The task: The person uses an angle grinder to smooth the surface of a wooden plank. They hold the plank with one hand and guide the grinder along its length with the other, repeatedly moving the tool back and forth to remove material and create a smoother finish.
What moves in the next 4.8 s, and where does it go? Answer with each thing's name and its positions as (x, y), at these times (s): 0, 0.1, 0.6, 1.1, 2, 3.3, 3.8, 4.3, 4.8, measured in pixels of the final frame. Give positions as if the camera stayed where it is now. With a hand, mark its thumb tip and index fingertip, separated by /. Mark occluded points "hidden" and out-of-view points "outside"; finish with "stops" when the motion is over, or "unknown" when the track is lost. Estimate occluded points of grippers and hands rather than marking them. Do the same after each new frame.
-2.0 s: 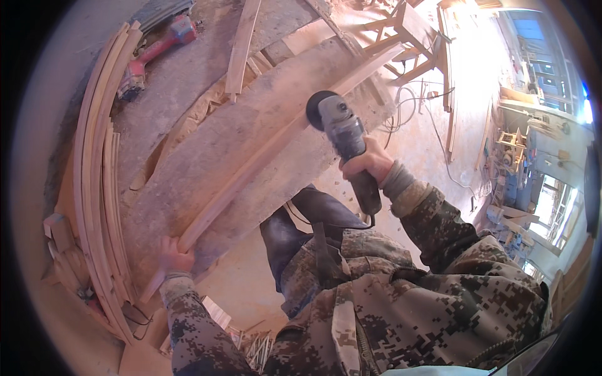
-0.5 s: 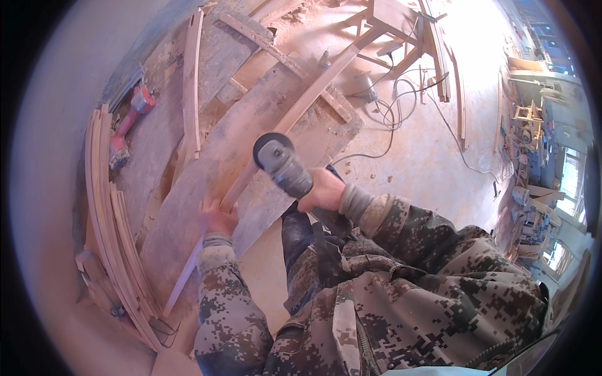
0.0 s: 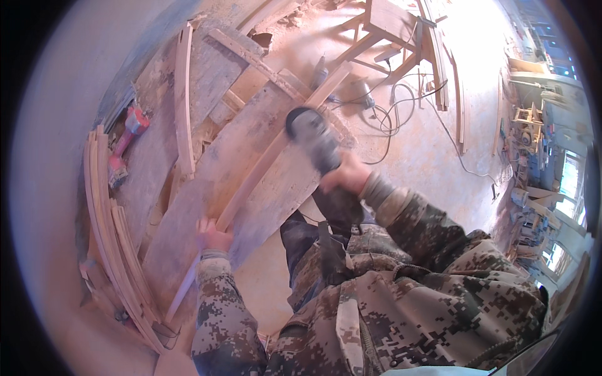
angle grinder: (324, 153) (299, 185) (356, 123) (358, 120) (386, 100) (366, 112) (365, 122) (378, 112) (294, 190)
long notched wooden plank: (239, 199) (240, 197) (251, 187) (251, 187) (253, 182) (251, 186) (250, 186) (245, 191) (243, 193)
left hand: (228, 222)/(218, 224) (228, 224)/(218, 225) (225, 232)/(215, 231) (226, 234)/(215, 233) (226, 233)/(216, 233) (225, 235)/(216, 234) (226, 234)/(215, 234) stops
right hand: (322, 183)/(322, 171) (309, 210)/(306, 192) (351, 145)/(350, 136) (354, 143)/(352, 135) (376, 116)/(375, 110) (359, 136)/(357, 128) (361, 146)/(357, 136) (371, 131)/(368, 124) (306, 213)/(301, 196)

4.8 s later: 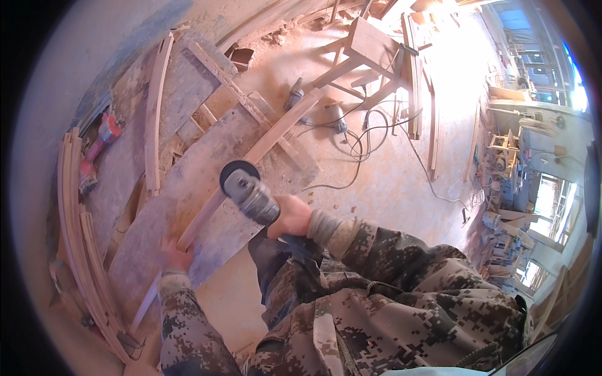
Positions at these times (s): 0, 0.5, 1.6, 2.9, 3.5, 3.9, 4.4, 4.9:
angle grinder: (262, 208) (359, 130) (290, 187) (204, 270) (161, 321) (159, 327) (193, 288) (249, 295)
long notched wooden plank: (211, 207) (216, 199) (183, 245) (153, 292) (135, 327) (135, 327) (148, 290) (156, 263)
left hand: (190, 242)/(179, 242) (188, 245)/(175, 243) (184, 258)/(177, 251) (164, 284)/(157, 279) (148, 327)/(142, 323) (146, 334)/(141, 331) (158, 281)/(149, 271) (141, 286)/(136, 277)
right hand: (272, 232)/(268, 214) (349, 146)/(346, 140) (287, 214)/(284, 199) (209, 288)/(208, 274) (171, 335)/(171, 326) (169, 339)/(166, 326) (189, 296)/(193, 288) (240, 303)/(244, 295)

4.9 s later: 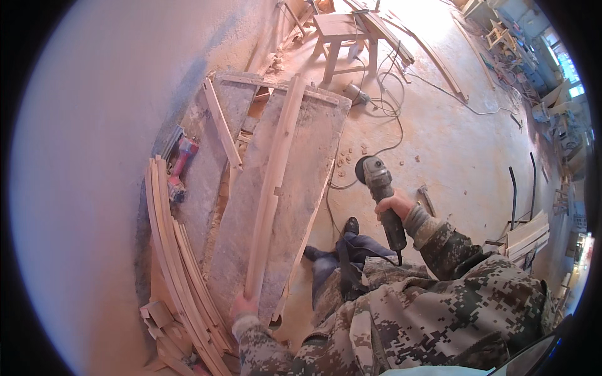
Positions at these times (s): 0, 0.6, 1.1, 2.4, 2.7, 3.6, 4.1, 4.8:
angle grinder: (383, 195) (362, 124) (339, 91) (356, 84) (354, 91) (353, 90) (370, 91) (350, 83)
long notched wooden plank: (269, 197) (272, 156) (261, 131) (271, 117) (268, 121) (263, 121) (262, 116) (251, 114)
left hand: (255, 297)/(246, 291) (282, 202)/(270, 186) (272, 204)/(266, 181) (276, 189)/(267, 166) (278, 195)/(267, 171) (274, 198)/(262, 173) (258, 188)/(253, 166) (252, 177)/(245, 162)
right hand: (378, 209)/(378, 203) (358, 138)/(360, 133) (337, 99)/(338, 95) (356, 94)/(358, 91) (355, 101)/(357, 99) (353, 97)/(354, 95) (367, 100)/(368, 98) (350, 93)/(349, 90)

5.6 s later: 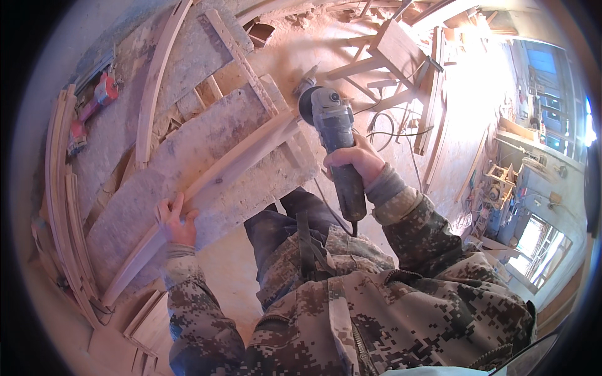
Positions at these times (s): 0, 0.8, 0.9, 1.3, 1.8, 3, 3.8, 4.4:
angle grinder: (337, 143) (340, 163) (346, 161) (334, 138) (330, 140) (353, 253) (333, 258) (334, 268)
long notched wooden plank: (193, 200) (190, 200) (190, 200) (189, 199) (186, 202) (145, 235) (93, 324) hidden
left hand: (195, 213)/(182, 194) (195, 216)/(178, 193) (194, 217)/(177, 191) (186, 221)/(174, 189) (184, 225)/(172, 194) (112, 289)/(119, 283) unknown
right hand: (331, 160)/(329, 148) (334, 182)/(334, 168) (338, 180)/(337, 166) (331, 163)/(327, 145) (332, 163)/(327, 145) (349, 259)/(345, 247) (328, 272)/(322, 255) (328, 284)/(325, 267)

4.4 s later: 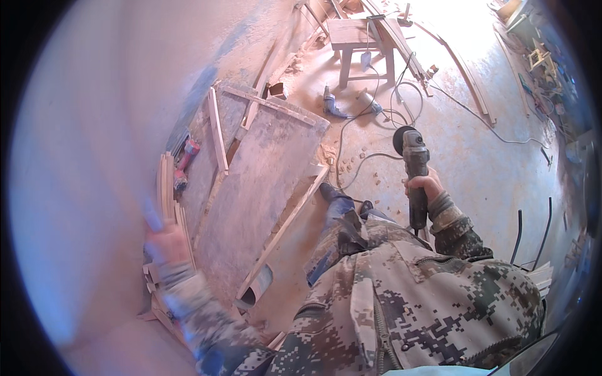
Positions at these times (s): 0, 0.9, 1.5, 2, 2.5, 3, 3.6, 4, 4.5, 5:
angle grinder: (416, 167) (360, 138) (322, 109) (322, 113) (322, 116) (327, 118) (311, 108) (318, 106) (319, 103) (327, 102)
long notched wooden plank: (150, 209) (267, 214) (267, 190) (265, 184) (266, 185) (267, 186) (263, 185) stops
left hand: (168, 224)/(160, 218) (270, 227)/(256, 211) (278, 193)/(266, 175) (278, 188)/(265, 169) (278, 189)/(265, 170) (278, 191)/(264, 171) (270, 195)/(260, 172) (270, 196)/(260, 173) (270, 198)/(260, 175) (264, 195)/(259, 173)
right hand: (413, 183)/(410, 172) (358, 154)/(361, 145) (318, 122)/(324, 116) (318, 127)/(326, 120) (319, 130)/(326, 123) (324, 132)/(330, 125) (312, 123)/(314, 113) (319, 121)/(321, 113) (320, 118)/(322, 110) (327, 117)/(329, 109)

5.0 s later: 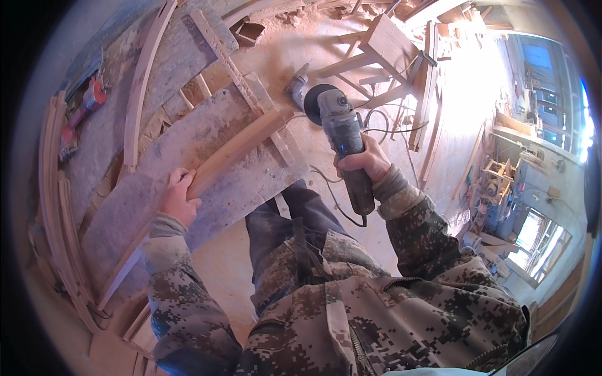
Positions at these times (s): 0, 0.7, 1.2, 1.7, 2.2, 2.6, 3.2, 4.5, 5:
angle grinder: (345, 141) (340, 136) (330, 152) (323, 159) (323, 161) (321, 177) (339, 159) (322, 149) (342, 152)
long notched wooden plank: (190, 188) (189, 193) (189, 193) (185, 196) (184, 198) (183, 196) (186, 196) (189, 205) (192, 204)
left hand: (194, 203)/(190, 169) (196, 200)/(196, 175) (199, 198)/(190, 174) (200, 199)/(189, 177) (202, 199)/(190, 177) (201, 198)/(186, 172) (195, 208)/(190, 182) (190, 213)/(190, 189) (197, 217)/(196, 184)
right hand: (341, 164)/(338, 146) (336, 160)/(334, 144) (326, 176)/(325, 160) (315, 181)/(317, 165) (314, 185)/(315, 168) (315, 201)/(317, 182) (332, 186)/(331, 167) (323, 175)/(317, 155) (336, 174)/(335, 156)

